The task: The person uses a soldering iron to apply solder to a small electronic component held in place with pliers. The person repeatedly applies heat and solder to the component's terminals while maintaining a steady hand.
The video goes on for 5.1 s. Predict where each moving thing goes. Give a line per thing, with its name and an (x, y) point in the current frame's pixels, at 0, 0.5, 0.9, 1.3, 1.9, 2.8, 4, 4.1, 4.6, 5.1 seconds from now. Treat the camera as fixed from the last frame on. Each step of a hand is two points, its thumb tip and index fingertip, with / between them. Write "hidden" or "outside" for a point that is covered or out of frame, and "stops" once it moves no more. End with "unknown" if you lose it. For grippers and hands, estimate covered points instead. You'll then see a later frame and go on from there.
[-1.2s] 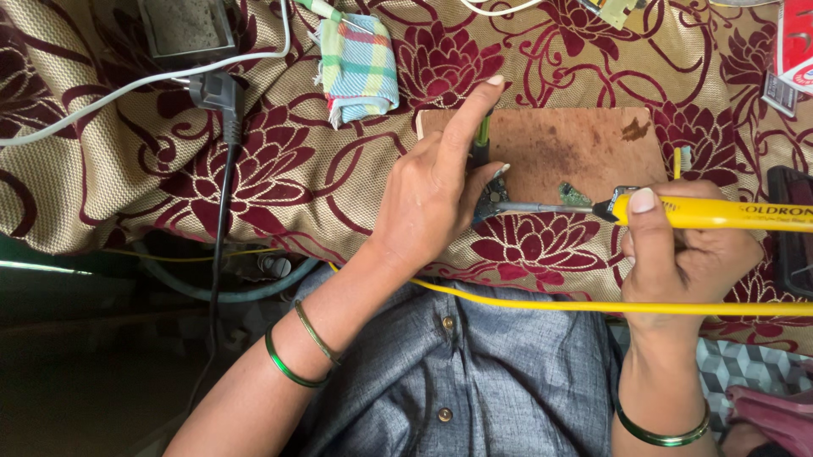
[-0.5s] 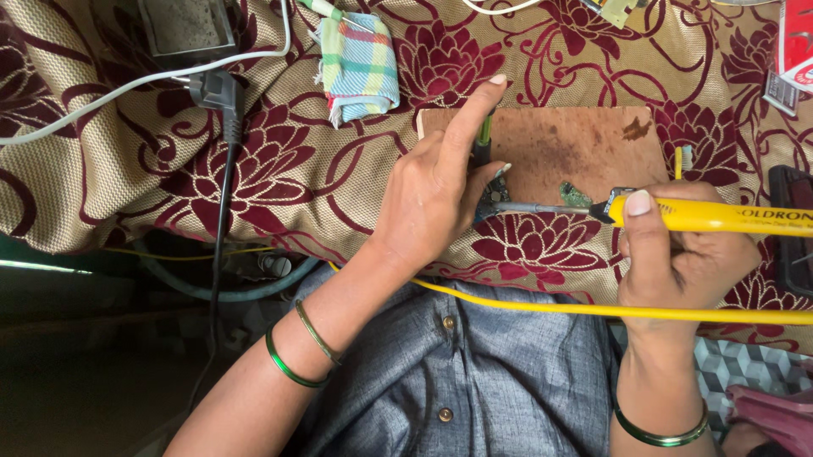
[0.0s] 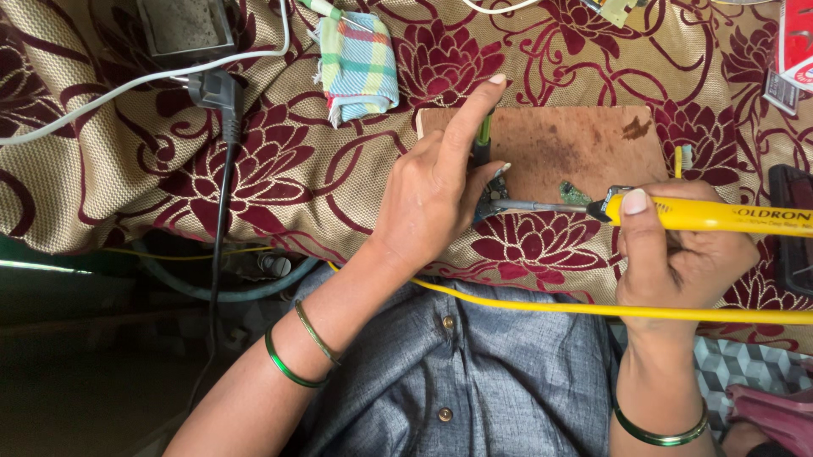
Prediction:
yellow soldering iron: (669, 213) (674, 213) (673, 209) (663, 196) (694, 236) (676, 225) (671, 220) stops
right hand: (636, 195)/(636, 205) (641, 195)/(639, 208) (640, 191)/(639, 206) (625, 178)/(624, 192) (669, 214)/(663, 223) (644, 201)/(641, 213) (634, 201)/(634, 211) (632, 194)/(631, 207) (634, 204)/(635, 213) (636, 202)/(637, 211)

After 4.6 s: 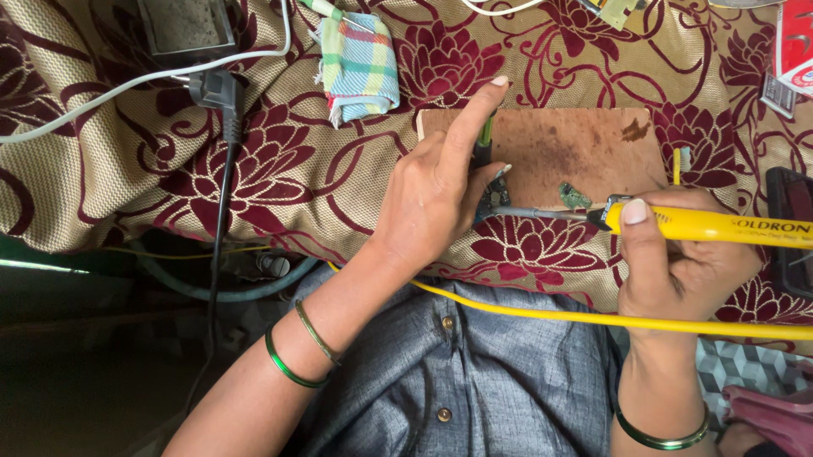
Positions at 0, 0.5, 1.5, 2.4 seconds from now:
yellow soldering iron: (669, 222) (671, 220) (657, 221) (662, 187)
left hand: (501, 170)/(490, 83) (501, 168)/(492, 80) (500, 170)/(494, 84) (503, 175)/(505, 97)
right hand: (635, 205)/(636, 215) (637, 203)/(637, 213) (617, 207)/(622, 211) (595, 192)/(615, 183)

